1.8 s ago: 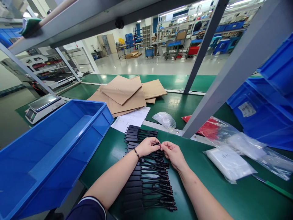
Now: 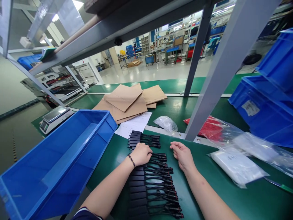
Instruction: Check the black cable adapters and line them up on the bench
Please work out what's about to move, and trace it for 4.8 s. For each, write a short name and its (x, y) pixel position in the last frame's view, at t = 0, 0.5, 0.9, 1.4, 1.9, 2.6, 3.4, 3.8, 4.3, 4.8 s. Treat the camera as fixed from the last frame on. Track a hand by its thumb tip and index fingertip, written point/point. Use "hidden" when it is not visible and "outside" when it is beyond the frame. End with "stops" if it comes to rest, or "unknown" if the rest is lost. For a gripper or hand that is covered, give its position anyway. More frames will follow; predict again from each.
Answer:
bunch of black cable adapters: (135, 142) (135, 142) (135, 142) (137, 141) (137, 140) stops
left hand: (151, 154)/(153, 155) (148, 145)/(151, 139) (150, 147)/(151, 143) (152, 146)/(157, 142) (162, 146)/(159, 143) (160, 143)/(163, 143) (161, 144)/(160, 143) (159, 143)/(159, 144) (161, 144)/(159, 146) (159, 143)/(161, 144)
right hand: (171, 144)/(172, 143) (171, 144)/(171, 143) (171, 144)/(171, 143) (171, 144)/(170, 142) (166, 139)/(167, 141) (164, 141)/(165, 143) (162, 141)/(163, 145) (161, 142)/(162, 145) (160, 142)/(162, 147) (165, 142)/(165, 140)

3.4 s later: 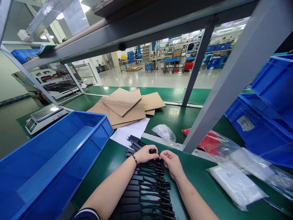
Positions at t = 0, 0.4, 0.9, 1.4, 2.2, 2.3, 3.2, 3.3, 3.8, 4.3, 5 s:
right hand: (160, 153)/(161, 157) (159, 154)/(160, 157) (158, 154)/(160, 159) (164, 153)/(163, 151) (161, 153)/(161, 154) (160, 152)/(160, 154) (167, 156)/(167, 152) (167, 156)/(167, 150) (166, 149)/(164, 150) (160, 152)/(160, 155) (164, 153)/(164, 152)

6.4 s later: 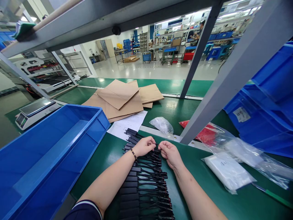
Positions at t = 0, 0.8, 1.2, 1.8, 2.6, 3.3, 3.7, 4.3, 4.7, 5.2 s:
small bunch of black cable adapters: (132, 132) (132, 132) (132, 132) (132, 132) (132, 132) (134, 134) (135, 135) stops
left hand: (156, 146)/(155, 145) (157, 147)/(155, 146) (157, 148)/(154, 149) (155, 145)/(158, 147) (146, 141)/(151, 138) (149, 132)/(148, 132) (160, 139)/(159, 140) (162, 142)/(161, 145) (161, 142)/(161, 143) (163, 143)/(159, 145)
right hand: (160, 144)/(161, 147) (158, 145)/(158, 147) (156, 147)/(157, 149) (163, 142)/(164, 143) (165, 142)/(166, 142) (165, 141)/(166, 142) (166, 140)/(166, 144) (165, 141)/(165, 144) (164, 141)/(164, 144) (162, 142)/(164, 146)

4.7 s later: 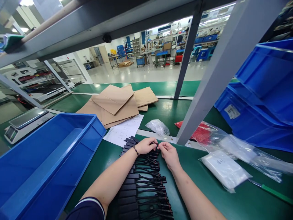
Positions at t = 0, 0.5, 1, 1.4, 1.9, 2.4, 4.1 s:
left hand: (157, 145)/(158, 146) (159, 146)/(155, 149) (157, 144)/(158, 147) (157, 142)/(158, 142) (156, 145)/(156, 145) (158, 149)/(155, 148) outside/(104, 212)
right hand: (159, 144)/(160, 147) (158, 145)/(160, 149) (162, 145)/(163, 144) (163, 143)/(163, 143) (158, 145)/(159, 146) (157, 147)/(158, 150) (215, 136)/(213, 135)

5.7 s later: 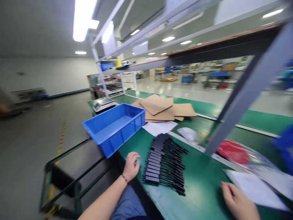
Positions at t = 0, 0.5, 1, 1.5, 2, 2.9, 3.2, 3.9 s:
black cable adapter with white label: (152, 180) (152, 180) (151, 184) (174, 176) (187, 184) (204, 195) stops
green-handled slim knife: outside outside outside outside outside outside outside (229, 198)
right hand: (220, 184)/(219, 187) (227, 206)/(224, 210) (179, 205)/(175, 199) (183, 191)/(179, 189) (192, 203)/(192, 214) outside outside (226, 193)/(222, 195)

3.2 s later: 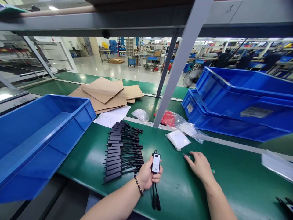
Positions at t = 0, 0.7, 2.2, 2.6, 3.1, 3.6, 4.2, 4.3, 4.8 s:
black cable adapter with white label: (156, 163) (157, 162) (157, 162) (155, 161) (155, 161) (154, 160) (154, 159) stops
green-handled slim knife: (199, 163) (170, 153) hidden hidden hidden hidden hidden hidden hidden
left hand: (150, 155)/(161, 161) (151, 154)/(162, 162) (153, 155)/(159, 162) (149, 154)/(158, 162) (150, 154)/(158, 160) (148, 153)/(157, 160) (148, 153)/(156, 159) stops
right hand: (189, 157)/(191, 153) (169, 155)/(167, 157) (162, 156)/(164, 166) (163, 151)/(166, 158) (159, 153)/(162, 161) (161, 150)/(164, 157) (160, 152)/(162, 161) (161, 147)/(163, 155) (164, 144)/(167, 145)

